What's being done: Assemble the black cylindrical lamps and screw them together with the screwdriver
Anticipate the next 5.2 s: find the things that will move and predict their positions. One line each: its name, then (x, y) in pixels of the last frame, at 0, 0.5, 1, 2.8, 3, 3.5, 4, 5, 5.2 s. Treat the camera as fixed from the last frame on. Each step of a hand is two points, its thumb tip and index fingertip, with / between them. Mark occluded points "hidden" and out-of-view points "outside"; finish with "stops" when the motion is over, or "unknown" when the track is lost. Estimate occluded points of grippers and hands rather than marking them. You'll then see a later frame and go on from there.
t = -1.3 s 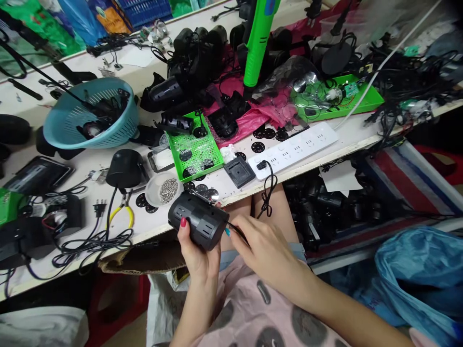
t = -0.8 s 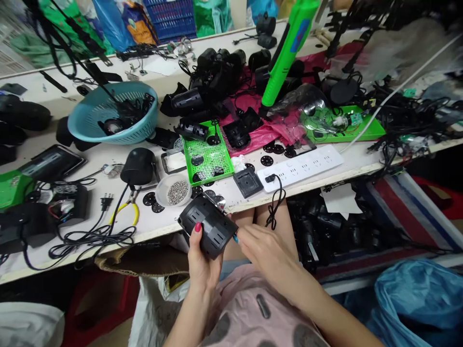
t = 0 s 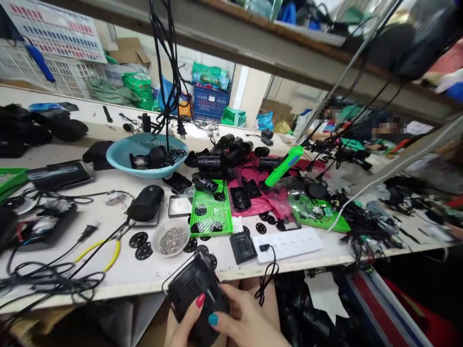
black cylindrical lamp with cord: (197, 299) (196, 299) (201, 311) outside outside outside outside (216, 311) (219, 315)
green electric screwdriver: (284, 166) (282, 173) (310, 275) hidden hidden (272, 214) (272, 214) (318, 256) (321, 269)
left hand: (204, 288)/(194, 274) (197, 286)/(199, 281) (199, 302)/(198, 288) (167, 345)/(168, 332) unknown
right hand: (214, 308)/(211, 283) (275, 172)/(277, 173) (275, 265)/(261, 274) unknown

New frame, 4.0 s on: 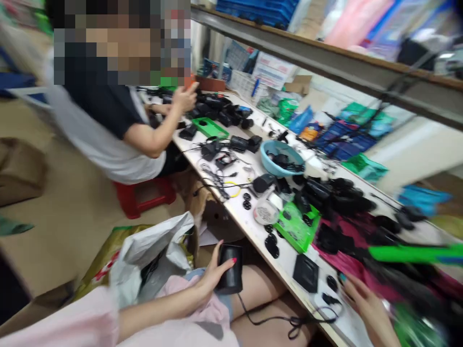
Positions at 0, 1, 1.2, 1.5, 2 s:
black cylindrical lamp with cord: (229, 269) (272, 268) (275, 271) (277, 277) (279, 284)
green electric screwdriver: (418, 254) (442, 331) (439, 337) (424, 332) (432, 336)
left hand: (232, 258)/(224, 244) (281, 261)/(273, 257) (286, 266)/(278, 258) (287, 273)/(281, 262) (287, 277)/(285, 275)
right hand: (345, 280)/(347, 274) outside/(389, 281) outside/(382, 281) outside/(365, 277) outside/(370, 285)

